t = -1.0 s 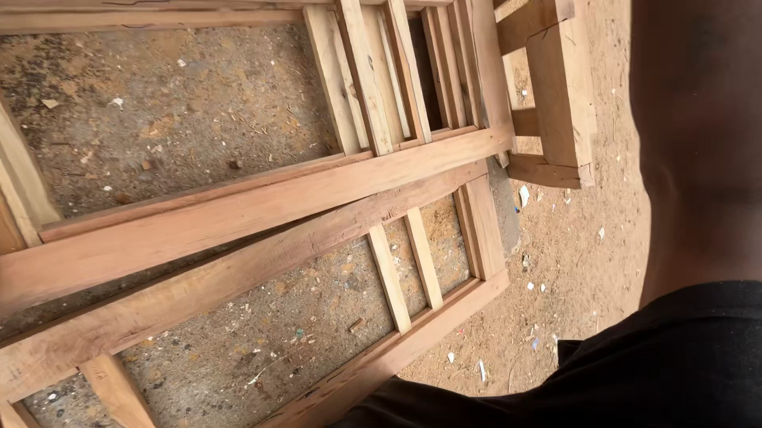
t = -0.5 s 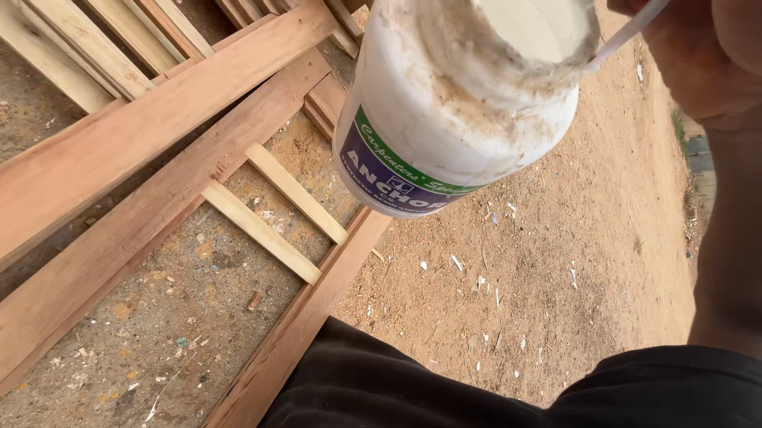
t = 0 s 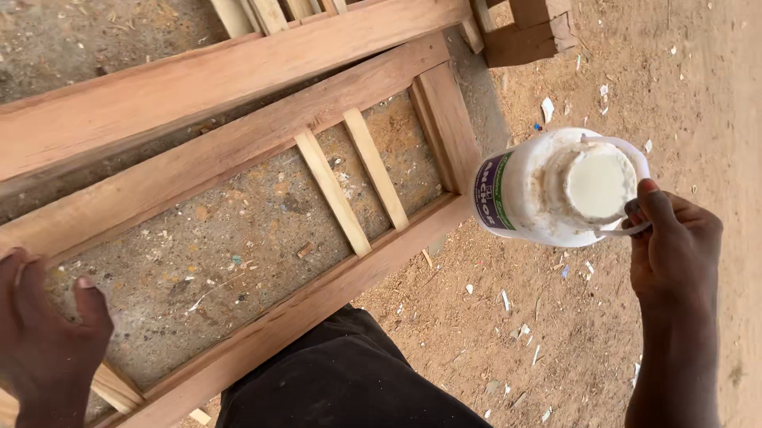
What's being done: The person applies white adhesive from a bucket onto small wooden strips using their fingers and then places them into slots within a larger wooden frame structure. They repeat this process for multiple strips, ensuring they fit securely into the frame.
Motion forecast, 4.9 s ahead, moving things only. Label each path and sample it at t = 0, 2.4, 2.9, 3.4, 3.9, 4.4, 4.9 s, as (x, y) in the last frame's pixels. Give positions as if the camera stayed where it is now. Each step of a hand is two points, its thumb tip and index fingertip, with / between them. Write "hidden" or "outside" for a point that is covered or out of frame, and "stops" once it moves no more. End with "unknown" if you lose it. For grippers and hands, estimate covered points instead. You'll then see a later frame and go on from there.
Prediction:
white glue bucket: (560, 188) (244, 275) stops
orange packet of nails: hidden hidden outside outside (25, 159) (103, 294) (92, 300)

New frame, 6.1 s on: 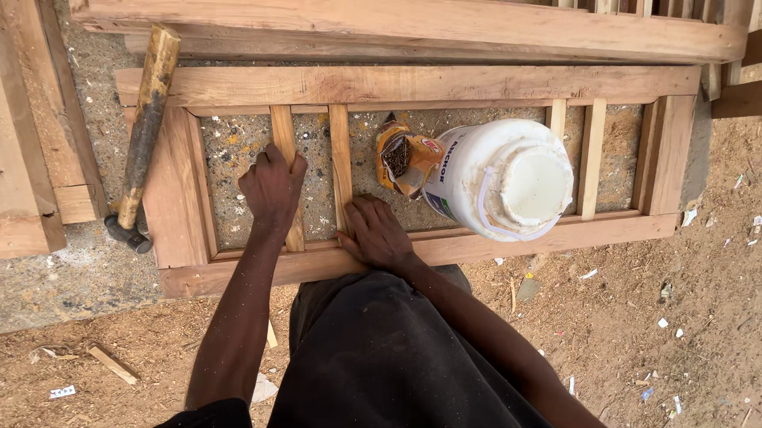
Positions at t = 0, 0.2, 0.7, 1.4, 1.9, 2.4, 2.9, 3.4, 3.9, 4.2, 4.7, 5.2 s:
short wooden strip: (287, 176) (285, 176) (305, 173) (297, 137) (296, 142) (285, 140) (283, 150) (245, 241) (324, 244) (351, 263) (364, 287) (376, 306)
left hand: (296, 153)/(275, 160) (275, 138)/(264, 151) (244, 105)/(244, 70) (246, 83)/(245, 42) (242, 81)/(246, 42) (254, 161)/(253, 155) (254, 191)/(251, 186) (254, 203)/(271, 185) (316, 243)/(303, 199) (349, 255)/(331, 212) (367, 264)/(347, 216) (378, 268)/(374, 221)
right hand: (339, 236)/(348, 202) (329, 220)/(344, 191) (297, 140)/(324, 151) (294, 112)/(328, 129) (302, 111)/(329, 127) (278, 187)/(322, 176) (306, 189)/(322, 194) (290, 286)/(305, 275) (497, 207)/(481, 174) (470, 183)/(455, 176) (513, 186)/(495, 177) (486, 226)/(463, 219)

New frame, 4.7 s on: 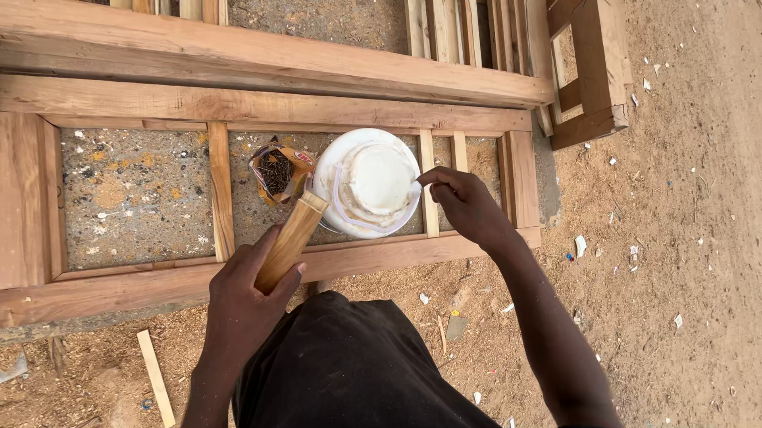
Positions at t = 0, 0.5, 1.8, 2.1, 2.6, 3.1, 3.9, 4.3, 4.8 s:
short wooden strip: (282, 256) (288, 264) (274, 277) (224, 240) (149, 236) (132, 240) (90, 209) (157, 161) (191, 207)
left hand: (302, 269)/(280, 222) (313, 269)/(304, 220) (307, 275)/(297, 221) (244, 240)/(210, 195) (123, 216)/(92, 209) (125, 220)/(68, 228) (113, 202)/(31, 194) (184, 164)/(139, 135) (206, 209)/(183, 186)
right hand: (436, 187)/(420, 182) (409, 212)/(385, 203) (387, 230)/(340, 218) (391, 252)/(358, 229) (325, 287)/(292, 234) (313, 278)/(274, 237) (338, 302)/(300, 268) (386, 277)/(374, 247) (403, 276)/(398, 243)

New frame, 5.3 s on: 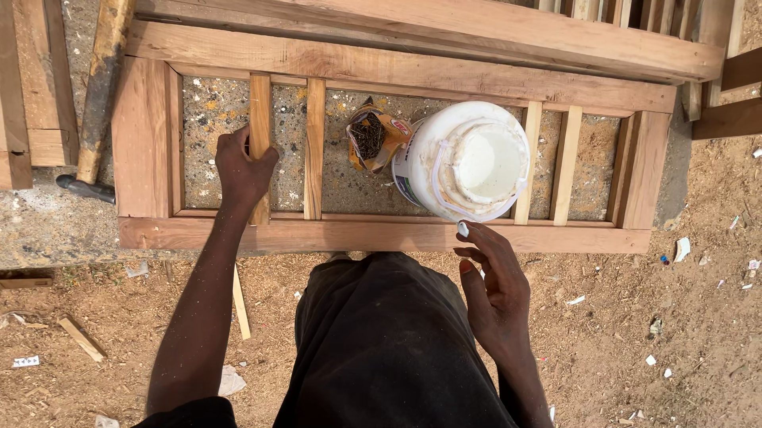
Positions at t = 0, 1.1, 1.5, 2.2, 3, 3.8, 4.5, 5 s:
short wooden strip: (260, 149) (267, 146) (268, 144) (277, 126) (271, 134) stops
short wooden strip: (314, 149) (314, 149) (314, 149) (314, 149) (314, 149) (330, 153) (341, 143) (339, 148)
left hand: (275, 152)/(254, 130) (283, 150)/(257, 123) (281, 150)/(257, 122) (287, 138)/(259, 104) (313, 154)/(281, 113) (343, 182)/(316, 179) (352, 103)/(318, 106) (344, 104)/(324, 112)
right hand: (465, 262)/(465, 229) (466, 259)/(468, 224) (464, 259)/(467, 225) (445, 250)/(448, 216) (405, 236)/(417, 190) (370, 215)/(380, 188) (371, 201)/(379, 178) (366, 207)/(374, 185)

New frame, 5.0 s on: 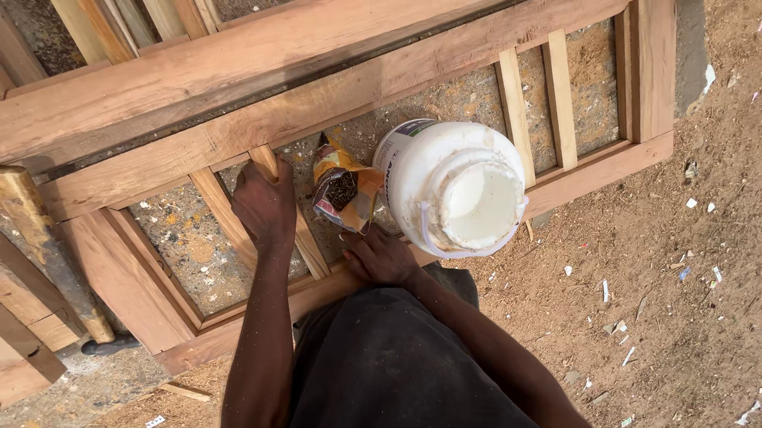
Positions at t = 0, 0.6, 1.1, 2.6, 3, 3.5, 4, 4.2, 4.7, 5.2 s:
short wooden strip: (293, 218) (199, 272) (141, 327) (128, 326) (135, 321) (134, 310) outside outside (98, 421) (141, 395)
left hand: (281, 161)/(264, 178) (125, 229)/(136, 234) outside/(39, 325) outside/(4, 335) outside/(13, 332) outside/(16, 320) outside (48, 322)/(17, 323) (131, 361)/(65, 354) (195, 357)/(136, 329)
right hand: (344, 257)/(343, 235) (343, 256)/(335, 233) (348, 326)/(321, 262) (344, 377)/(293, 300) (341, 327)/(295, 262) (342, 314)/(297, 256) (493, 278)/(459, 234) (524, 267)/(483, 221) (453, 230)/(410, 200) (448, 206)/(419, 202)

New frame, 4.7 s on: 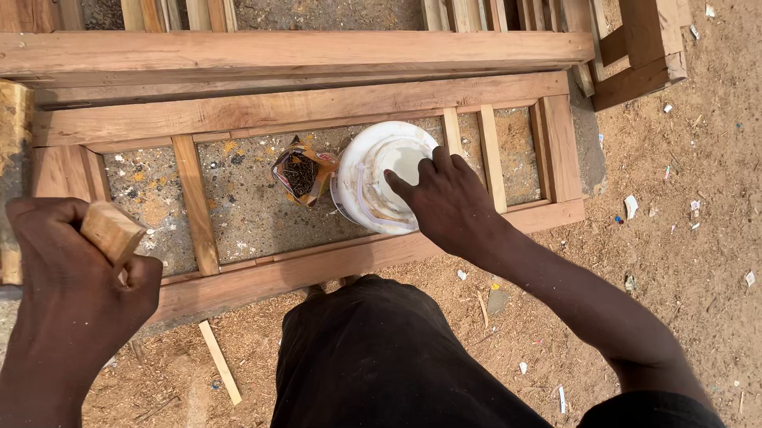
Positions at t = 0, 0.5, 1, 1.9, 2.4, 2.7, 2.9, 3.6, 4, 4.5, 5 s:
short wooden strip: (113, 238) (150, 243) (203, 225) (218, 251) (216, 255) (221, 255) (212, 255) (217, 182) (218, 176) (233, 181) (240, 178)
left hand: (125, 252)/(80, 215) (181, 267)/(136, 227) (232, 227)/(203, 201) (285, 232)/(259, 204) (283, 241)/(261, 201) (284, 239)/(261, 205) (281, 239)/(259, 208) (247, 170)/(191, 113) (229, 150)/(208, 135) (242, 160)/(217, 135) (249, 160)/(213, 128)
right hand: (424, 199)/(391, 169) (422, 181)/(399, 177) (471, 183)/(439, 182) (362, 218)/(312, 214) (352, 217)/(295, 202) (365, 226)/(307, 215) (356, 220)/(296, 205) (443, 243)/(436, 207) (456, 242)/(464, 205) (467, 242)/(478, 204) (468, 240)/(478, 201)

